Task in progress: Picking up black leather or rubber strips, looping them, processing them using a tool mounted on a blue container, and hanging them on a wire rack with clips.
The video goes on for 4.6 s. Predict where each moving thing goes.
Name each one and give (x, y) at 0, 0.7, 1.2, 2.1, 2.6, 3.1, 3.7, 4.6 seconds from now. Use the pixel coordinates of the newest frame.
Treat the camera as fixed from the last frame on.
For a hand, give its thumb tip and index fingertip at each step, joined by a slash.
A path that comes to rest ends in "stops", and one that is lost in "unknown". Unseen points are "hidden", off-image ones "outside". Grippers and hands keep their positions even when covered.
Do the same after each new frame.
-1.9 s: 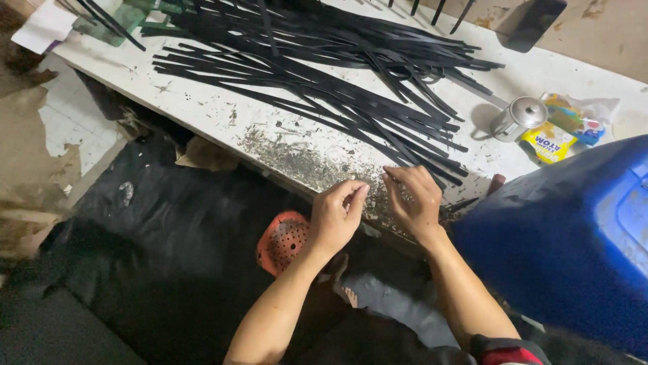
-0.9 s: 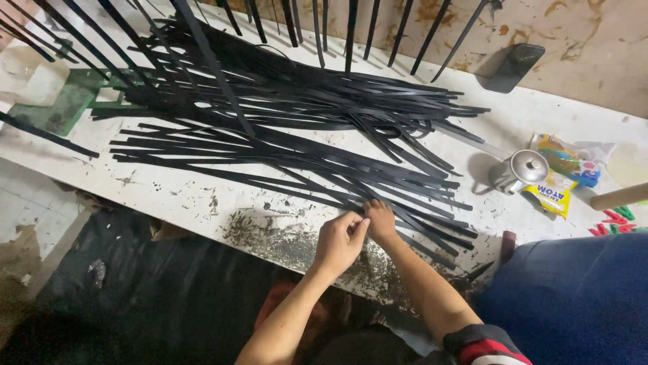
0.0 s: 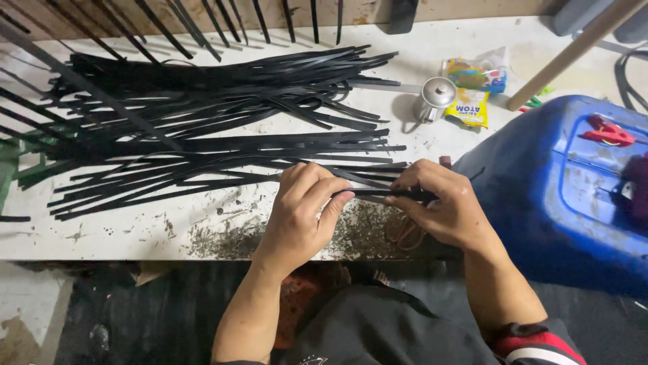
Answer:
long black leather strip: (367, 193) (420, 202) (464, 182) outside outside outside (602, 166) (595, 164)
left hand: (354, 194)/(351, 190) (409, 201)/(414, 199) (435, 182)/(442, 178) outside outside outside outside outside
right hand: (390, 200)/(395, 192) (417, 205)/(420, 194) (530, 197)/(539, 193) outside outside outside outside outside

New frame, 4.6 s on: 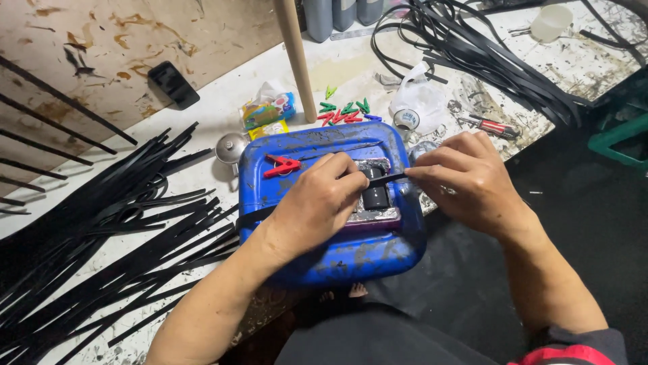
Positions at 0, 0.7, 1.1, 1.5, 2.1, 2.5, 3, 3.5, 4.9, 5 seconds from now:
long black leather strip: (257, 215) (254, 216) (253, 213) (379, 187) (375, 189) (372, 188) (374, 191) (382, 191) (389, 190) (391, 188)
right hand: (417, 174)/(412, 177) (389, 184)/(385, 190) (391, 184)/(385, 192) (402, 185)/(399, 190) (390, 186)/(386, 194) (387, 189)/(386, 192) (389, 189)/(389, 195) (397, 191)/(399, 194) (412, 190)/(416, 193) (417, 188)/(417, 191)

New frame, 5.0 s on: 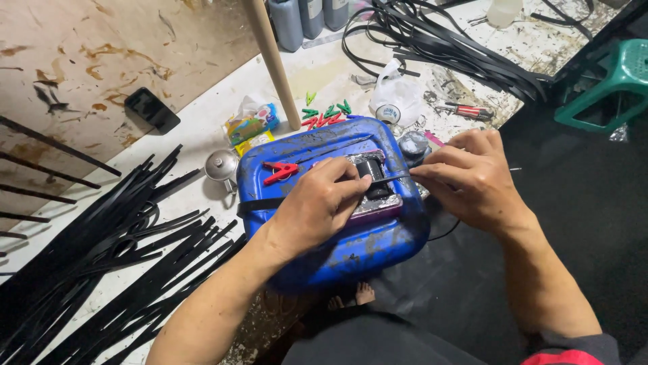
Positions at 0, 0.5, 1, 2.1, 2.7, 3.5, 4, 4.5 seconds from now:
right hand: (415, 174)/(416, 177) (412, 175)/(414, 175) (401, 178)/(401, 178) (397, 177)/(398, 183) (413, 176)/(416, 177) (409, 176)/(413, 178) (417, 174)/(419, 173) (410, 174)/(414, 173)

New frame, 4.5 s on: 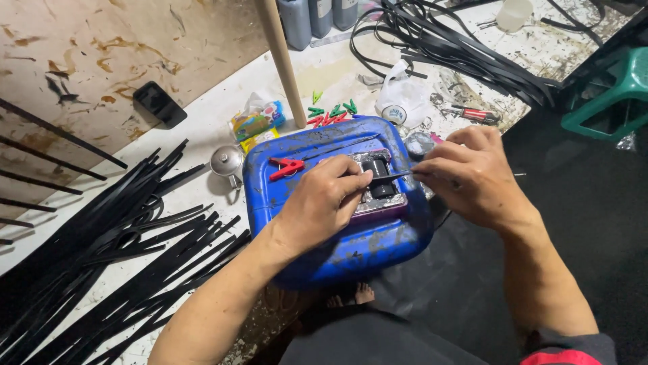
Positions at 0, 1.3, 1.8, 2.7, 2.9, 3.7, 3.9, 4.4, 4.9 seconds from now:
long black leather strip: (400, 175) (422, 174) (434, 173) (411, 263) (387, 315) outside outside outside outside
left hand: (362, 187)/(370, 187) (392, 207)/(395, 174) (401, 205)/(405, 170) (377, 256)/(370, 276) (348, 310)/(347, 334) outside outside outside outside
right hand: (417, 173)/(421, 172) (438, 165)/(439, 169) (454, 165)/(453, 170) (428, 266)/(432, 268) (401, 320)/(408, 322) outside outside outside outside

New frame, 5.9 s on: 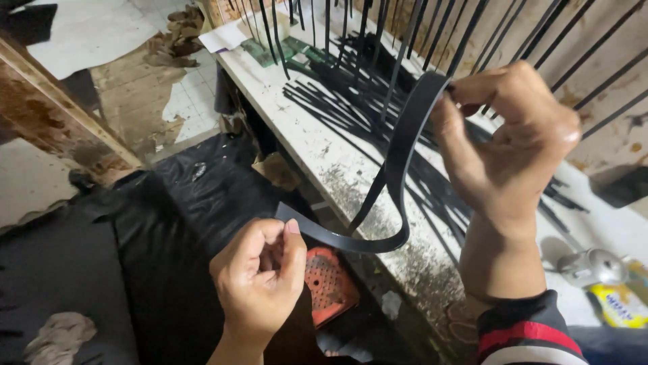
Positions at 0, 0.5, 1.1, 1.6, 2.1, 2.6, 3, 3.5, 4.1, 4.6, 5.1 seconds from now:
long black leather strip: (417, 106) (464, 30) outside hidden hidden hidden hidden hidden hidden hidden hidden
left hand: (289, 223)/(285, 254) (325, 144)/(323, 162) outside unknown
right hand: (451, 93)/(449, 108) outside outside unknown

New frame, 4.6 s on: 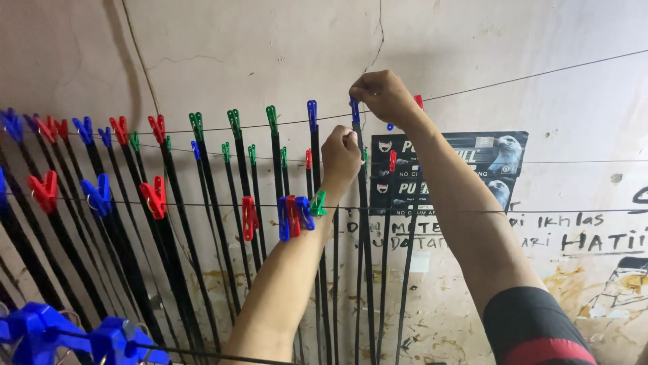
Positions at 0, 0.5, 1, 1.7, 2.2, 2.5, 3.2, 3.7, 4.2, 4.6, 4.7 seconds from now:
red plastic clothespin: (418, 102) (418, 102) (423, 105) (429, 107) (440, 101) (440, 101) hidden hidden hidden hidden hidden
left hand: (353, 135)/(356, 135) (352, 131)/(355, 131) (358, 143)/(351, 131) (396, 170)/(390, 154) (394, 213)/(392, 194) (399, 318)/(393, 281) outside outside outside outside outside
right hand: (352, 89)/(348, 92) (352, 96)/(350, 98) (359, 85)/(357, 86) (422, 92)/(423, 88) (426, 135)/(430, 119) (428, 260)/(430, 257) outside outside outside outside outside

